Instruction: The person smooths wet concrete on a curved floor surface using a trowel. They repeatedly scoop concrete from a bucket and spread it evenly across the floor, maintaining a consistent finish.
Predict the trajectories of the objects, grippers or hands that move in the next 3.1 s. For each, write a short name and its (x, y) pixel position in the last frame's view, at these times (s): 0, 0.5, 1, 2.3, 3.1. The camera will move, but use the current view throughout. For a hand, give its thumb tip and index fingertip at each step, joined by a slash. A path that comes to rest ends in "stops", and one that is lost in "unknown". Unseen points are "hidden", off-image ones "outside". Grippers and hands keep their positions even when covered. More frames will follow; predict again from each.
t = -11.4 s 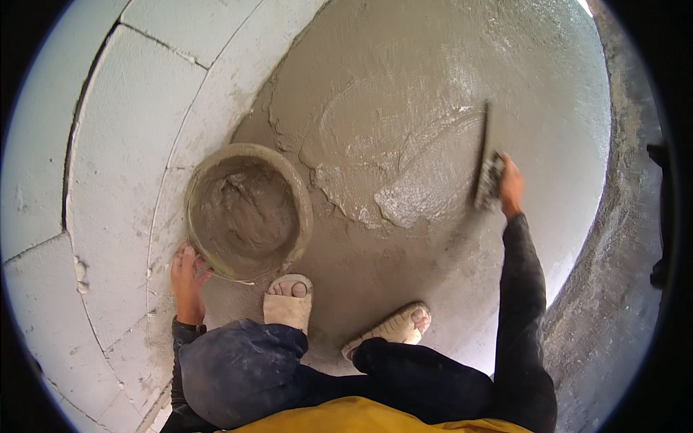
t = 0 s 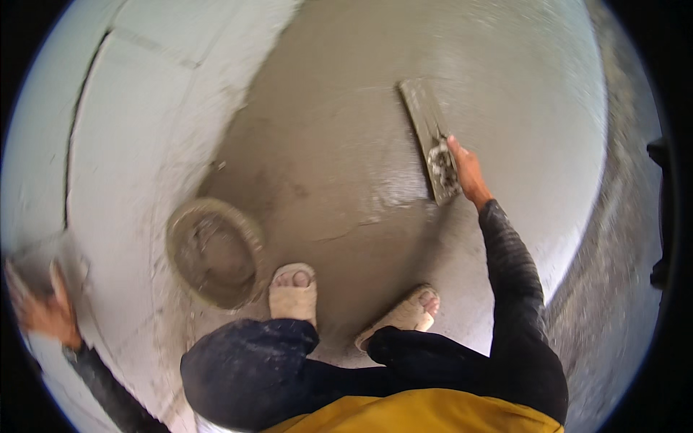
rectangular finishing trowel: (430, 141) (402, 223) (279, 227) (236, 267) (289, 196)
green plastic bucket: (217, 253) (217, 253) (232, 251) (214, 294) (206, 314)
right hand: (450, 143)/(442, 158) (409, 261)/(427, 256) (294, 270)/(303, 251) (262, 292)/(283, 280) (294, 226)/(308, 216)

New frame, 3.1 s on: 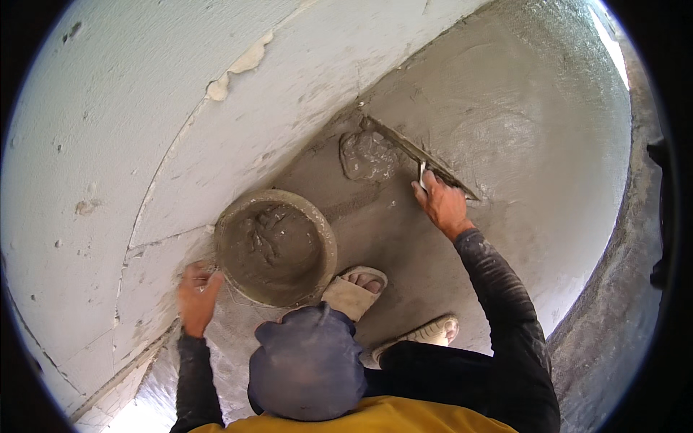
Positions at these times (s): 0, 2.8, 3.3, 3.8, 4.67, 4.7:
rectangular finishing trowel: (420, 158) (390, 107) (446, 162) (467, 191) (386, 151) (390, 148)
left hand: (212, 275)/(203, 264) (120, 264)/(45, 267) unknown
right hand: (415, 187)/(429, 182) (394, 103)/(386, 114) (448, 160)/(437, 168) (482, 196)/(468, 197) (401, 157)/(415, 157) (406, 154)/(418, 155)

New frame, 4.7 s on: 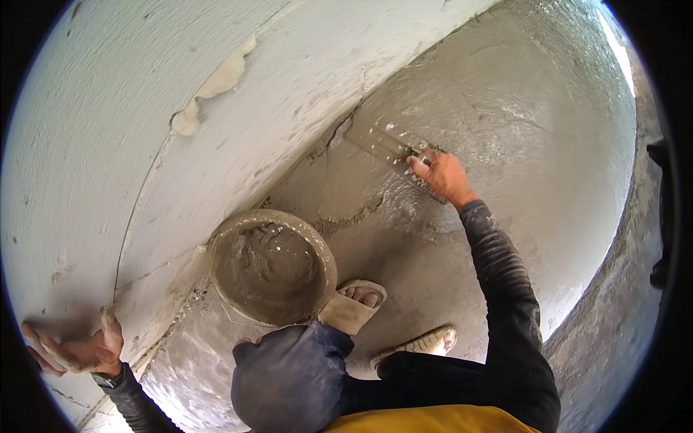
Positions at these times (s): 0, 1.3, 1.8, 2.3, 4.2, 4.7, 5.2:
rectangular finishing trowel: (394, 152) (435, 104) (510, 225) (483, 127) (404, 149) (351, 196) (455, 198)
right hand: (411, 159)/(424, 159) (433, 101)/(429, 113) (520, 223)/(508, 222) (504, 125)/(492, 129) (422, 143)/(430, 160) (366, 194)/(386, 202) (464, 211)/(471, 219)

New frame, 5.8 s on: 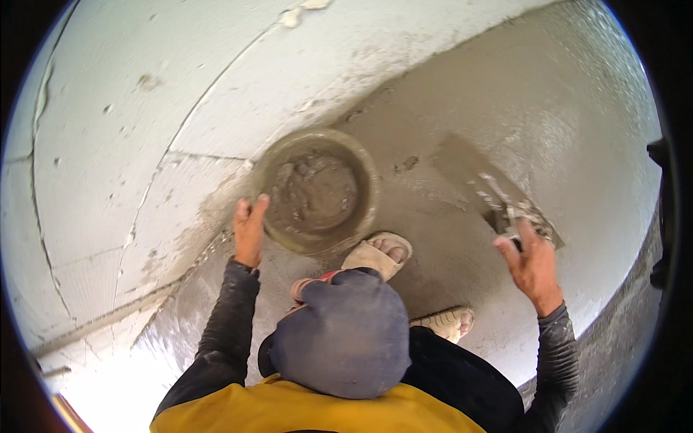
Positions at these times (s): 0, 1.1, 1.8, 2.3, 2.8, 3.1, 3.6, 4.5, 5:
rectangular finishing trowel: (498, 197) (447, 231) (539, 286) (516, 338) (541, 327) (551, 361) (537, 383) (521, 391) (513, 382)
green plastic bucket: (315, 193) (448, 219) (541, 220) (566, 274) (555, 273) (574, 302) (565, 328) (553, 341) (543, 343)
left hand: (263, 198)/(262, 198) (412, 194)/(412, 182) (539, 205)/(540, 197) (540, 289)/(541, 294) (528, 300)/(530, 303) (550, 322)/(552, 323) (544, 339)/(544, 342) (527, 353)/(528, 353) (517, 357)/(520, 354)
right hand: (496, 241)/(512, 223) (460, 257)/(460, 257) (521, 292)/(521, 299) (509, 337)/(503, 342) (539, 318)/(537, 318) (547, 344)/(549, 347) (535, 364)/(533, 368) (515, 368)/(514, 373) (508, 370)/(508, 376)

